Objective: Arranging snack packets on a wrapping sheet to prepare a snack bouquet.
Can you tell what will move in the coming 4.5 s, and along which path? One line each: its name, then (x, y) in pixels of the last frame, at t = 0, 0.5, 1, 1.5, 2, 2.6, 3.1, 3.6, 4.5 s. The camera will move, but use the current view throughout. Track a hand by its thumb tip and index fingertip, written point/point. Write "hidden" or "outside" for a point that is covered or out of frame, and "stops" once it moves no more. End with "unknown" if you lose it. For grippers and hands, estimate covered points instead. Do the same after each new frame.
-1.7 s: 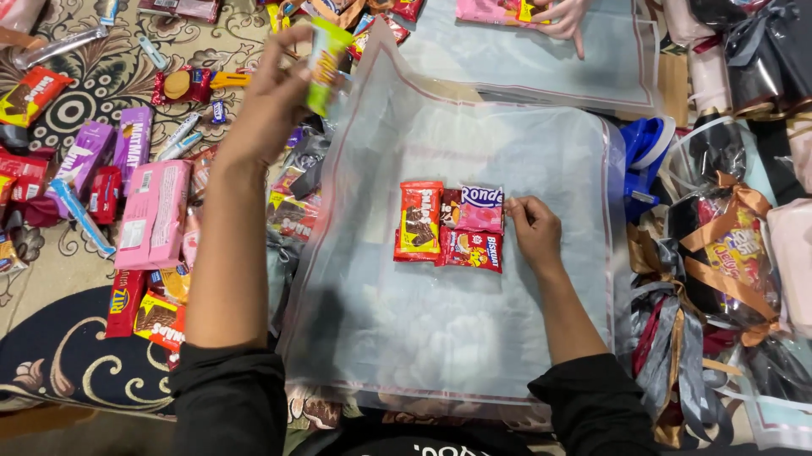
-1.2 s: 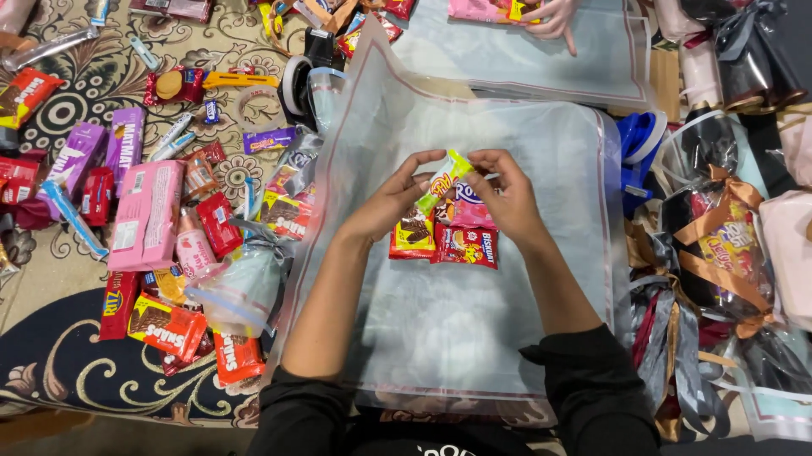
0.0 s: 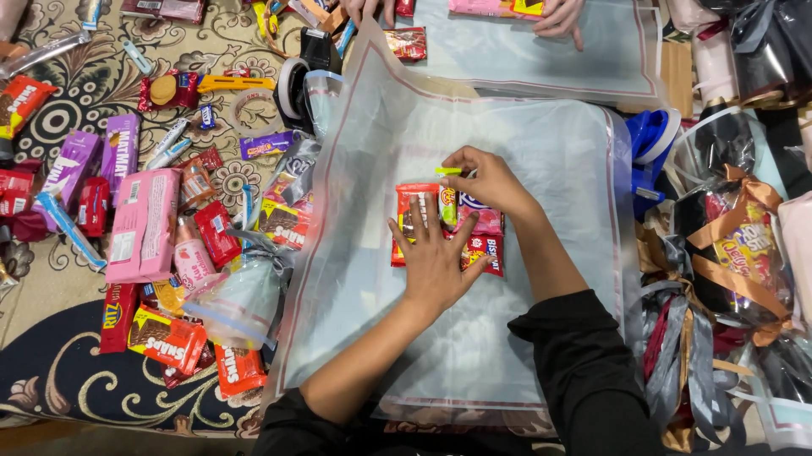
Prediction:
purple and yellow JellyGum packet: (266, 144) (266, 144) (266, 144) (266, 144) (266, 144) (266, 144) (266, 144) (271, 143) (360, 177)
left hand: (490, 257)/(475, 216) (488, 255)/(476, 215) (489, 256)/(475, 215) (489, 255)/(468, 206) (414, 219)/(402, 183) (412, 213)/(400, 178) (251, 182)/(268, 160) (271, 166)/(276, 139) (364, 180)/(356, 170)
right hand: (444, 182)/(444, 164) (444, 188)/(442, 181) (444, 192)/(443, 188) (461, 170)/(460, 162) (488, 220)/(496, 203) (496, 216)/(505, 200) (530, 184)/(527, 190) (524, 186)/(524, 192) (517, 183)/(514, 185)

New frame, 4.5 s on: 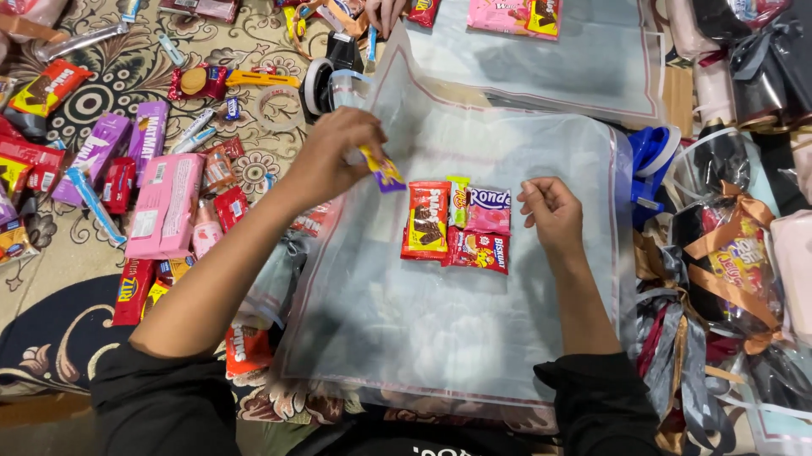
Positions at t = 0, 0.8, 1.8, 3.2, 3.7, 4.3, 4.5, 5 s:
purple and yellow JellyGum packet: (382, 167) (485, 202) (461, 209) (462, 214) stops
left hand: (386, 170)/(379, 160) (440, 184)/(445, 171) (447, 199)/(456, 173) (462, 217)/(466, 182) (463, 221)/(465, 182) (461, 219)/(463, 182) (462, 220)/(464, 182) (464, 220)/(469, 191)
right hand: (527, 184)/(525, 186) (490, 197)/(488, 199) (469, 206)/(475, 196) (469, 228)/(469, 208) (489, 240)/(489, 212) (479, 266)/(486, 212) (480, 265)/(486, 211) (481, 273)/(485, 222)

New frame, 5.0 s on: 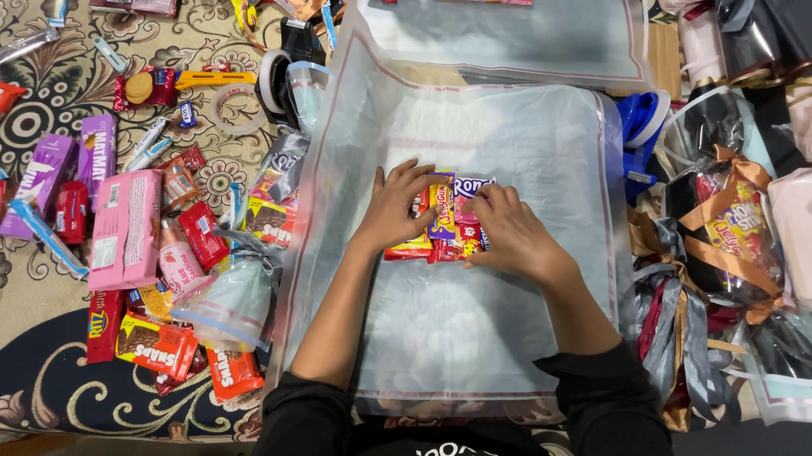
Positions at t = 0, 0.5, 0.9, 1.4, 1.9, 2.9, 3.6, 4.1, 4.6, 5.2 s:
left hand: (444, 212)/(447, 180) (444, 211)/(446, 175) (426, 183)/(437, 155) (392, 169)/(409, 153) (392, 168)/(411, 156) (382, 163)/(406, 153) (384, 163)/(409, 156) (406, 170)/(416, 151) (537, 262)/(580, 219) (548, 258)/(568, 241)
right hand: (468, 264)/(467, 210) (478, 247)/(476, 205) (514, 214)/(514, 200) (519, 207)/(517, 196) (523, 200)/(525, 192) (519, 165)/(529, 170) (628, 171)/(630, 181) (600, 199)/(609, 201) (571, 221)/(566, 223) (593, 186)/(593, 186)

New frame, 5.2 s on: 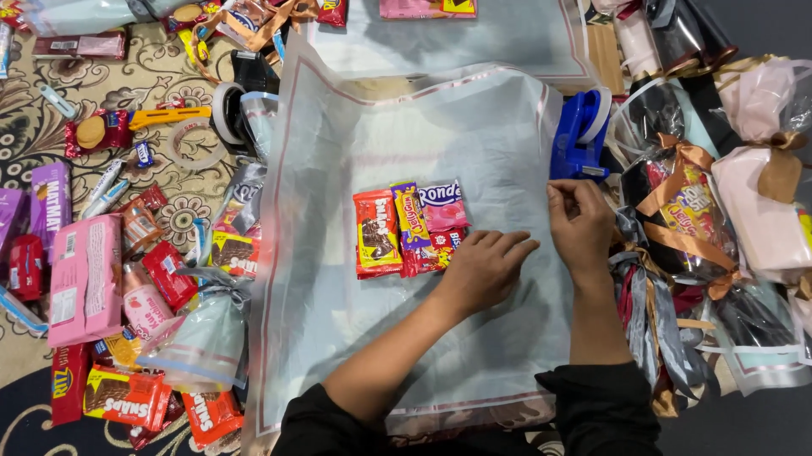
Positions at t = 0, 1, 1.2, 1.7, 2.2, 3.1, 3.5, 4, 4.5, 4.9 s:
left hand: (518, 261)/(535, 242) (412, 209)/(411, 182) (413, 210)/(410, 182) (428, 211)/(430, 182) (431, 216)/(434, 189) (426, 216)/(427, 189) stops
right hand: (552, 186)/(552, 186) (443, 276)/(443, 217) (444, 280)/(449, 212) (462, 256)/(476, 203) (561, 195)/(561, 193) (566, 193)/(580, 192) (568, 187)/(573, 189) (566, 184)/(568, 188) (562, 186)/(565, 189) (564, 196)/(565, 198)

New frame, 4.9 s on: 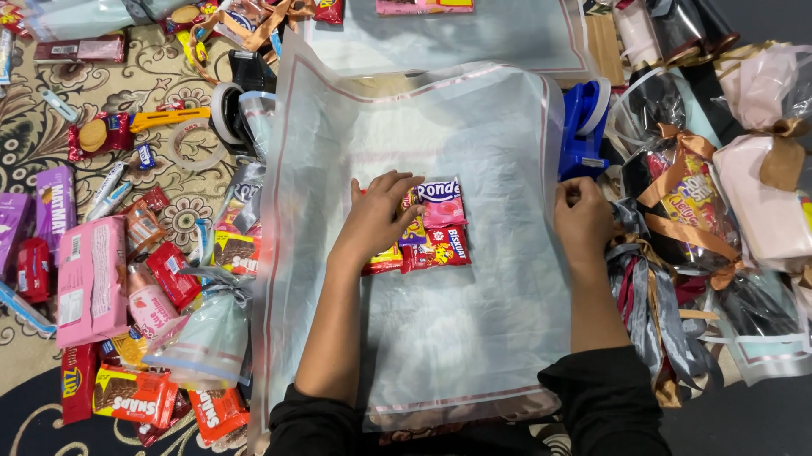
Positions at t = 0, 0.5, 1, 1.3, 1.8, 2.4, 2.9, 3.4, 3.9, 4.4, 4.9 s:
right hand: (564, 187)/(565, 189) (602, 191)/(607, 193) (604, 184)/(609, 179) (613, 186)/(616, 178) (612, 177)/(605, 186) (612, 181)/(604, 184) (616, 175)/(612, 177) (604, 183)/(604, 182) (614, 175)/(618, 180) (604, 189)/(606, 195) (623, 173)/(625, 170)

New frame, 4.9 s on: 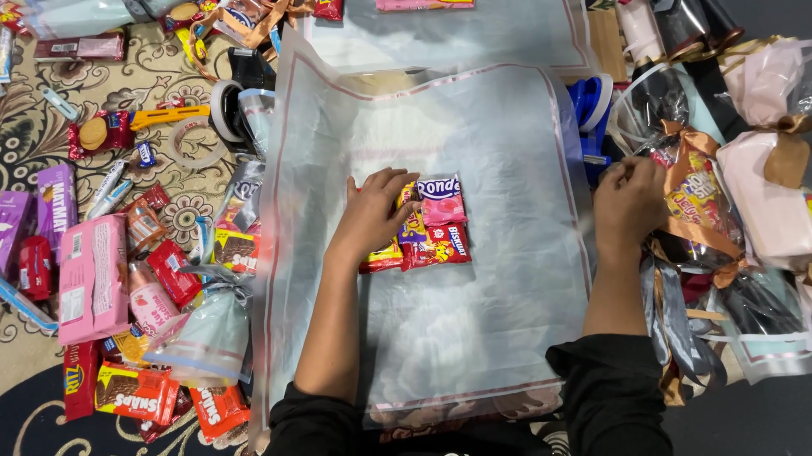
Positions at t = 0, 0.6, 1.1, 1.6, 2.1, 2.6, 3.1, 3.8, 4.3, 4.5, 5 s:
left hand: (417, 203)/(418, 176) (416, 216)/(419, 179) (411, 205)/(410, 177) (411, 205)/(414, 177) (413, 206)/(416, 177) (365, 183)/(346, 172) (371, 200)/(356, 198) (373, 198)/(354, 192) (366, 194)/(347, 190) (365, 192)/(346, 187) (363, 192)/(345, 184)
right hand: (624, 170)/(626, 167) (443, 237)/(438, 216) (431, 264)/(429, 222) (426, 270)/(421, 234) (435, 261)/(431, 223) (473, 205)/(459, 196) (451, 250)/(458, 204) (435, 265)/(432, 220) (442, 268)/(447, 207) (447, 267)/(449, 212) (497, 183)/(479, 192)

